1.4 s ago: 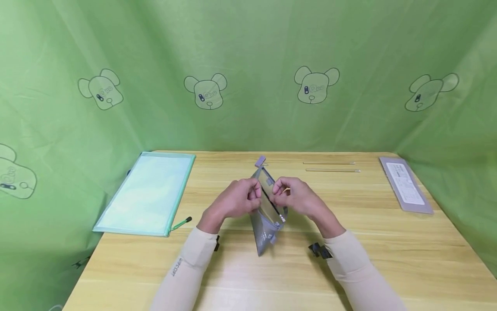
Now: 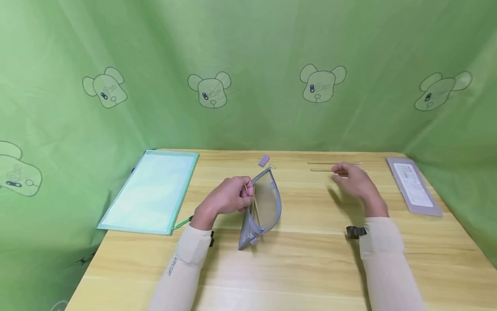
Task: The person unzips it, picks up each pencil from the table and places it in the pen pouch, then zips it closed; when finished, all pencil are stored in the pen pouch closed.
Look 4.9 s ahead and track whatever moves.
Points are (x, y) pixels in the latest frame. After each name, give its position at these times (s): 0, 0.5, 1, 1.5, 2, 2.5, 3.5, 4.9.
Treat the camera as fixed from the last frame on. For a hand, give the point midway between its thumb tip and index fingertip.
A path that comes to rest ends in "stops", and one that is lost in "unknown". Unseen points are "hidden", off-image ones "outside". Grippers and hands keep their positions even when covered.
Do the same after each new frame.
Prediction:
yellow pencil: (335, 171) (335, 171) (340, 172) (334, 186) (334, 195) (334, 196) (314, 198) (297, 192)
right hand: (343, 172) (352, 173) (356, 176) (349, 188) (347, 190) (350, 197) (327, 201) (318, 198)

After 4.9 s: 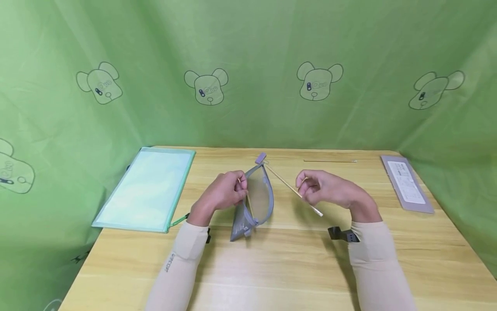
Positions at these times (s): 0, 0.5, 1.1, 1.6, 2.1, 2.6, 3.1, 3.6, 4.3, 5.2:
gray mesh pen pouch: (254, 203) (263, 208) (260, 205) (256, 206) (254, 206) (253, 206) stops
yellow pencil: (294, 189) (280, 195) hidden hidden hidden hidden hidden hidden hidden hidden
yellow pencil: (331, 161) (331, 161) (331, 161) (331, 161) (331, 161) (329, 166) (325, 179) (322, 180) (310, 182) (292, 187)
left hand: (258, 193) (267, 197) (263, 196) (260, 196) (258, 196) stops
right hand: (314, 196) (298, 197) (293, 183) (338, 167) (353, 164) (352, 170) (342, 179) (340, 180) (322, 187) (305, 190)

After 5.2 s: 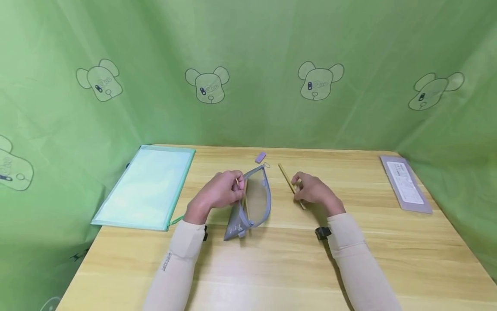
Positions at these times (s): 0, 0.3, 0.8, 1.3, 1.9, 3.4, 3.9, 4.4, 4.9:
gray mesh pen pouch: (250, 203) (250, 203) (251, 201) (262, 208) (266, 201) (278, 201) (284, 174) stops
yellow pencil: (292, 187) (291, 177) (282, 193) (273, 193) hidden hidden hidden hidden hidden
left hand: (255, 193) (254, 192) (255, 190) (269, 197) (266, 191) (262, 176) (274, 176) (278, 179) (274, 183)
right hand: (305, 189) (307, 183) (305, 197) (291, 196) (293, 184) (310, 178) (280, 172) (279, 178) (279, 177)

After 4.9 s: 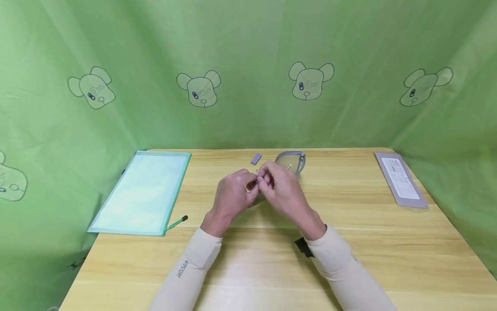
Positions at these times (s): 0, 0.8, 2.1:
left hand: (269, 183) (261, 190) unknown

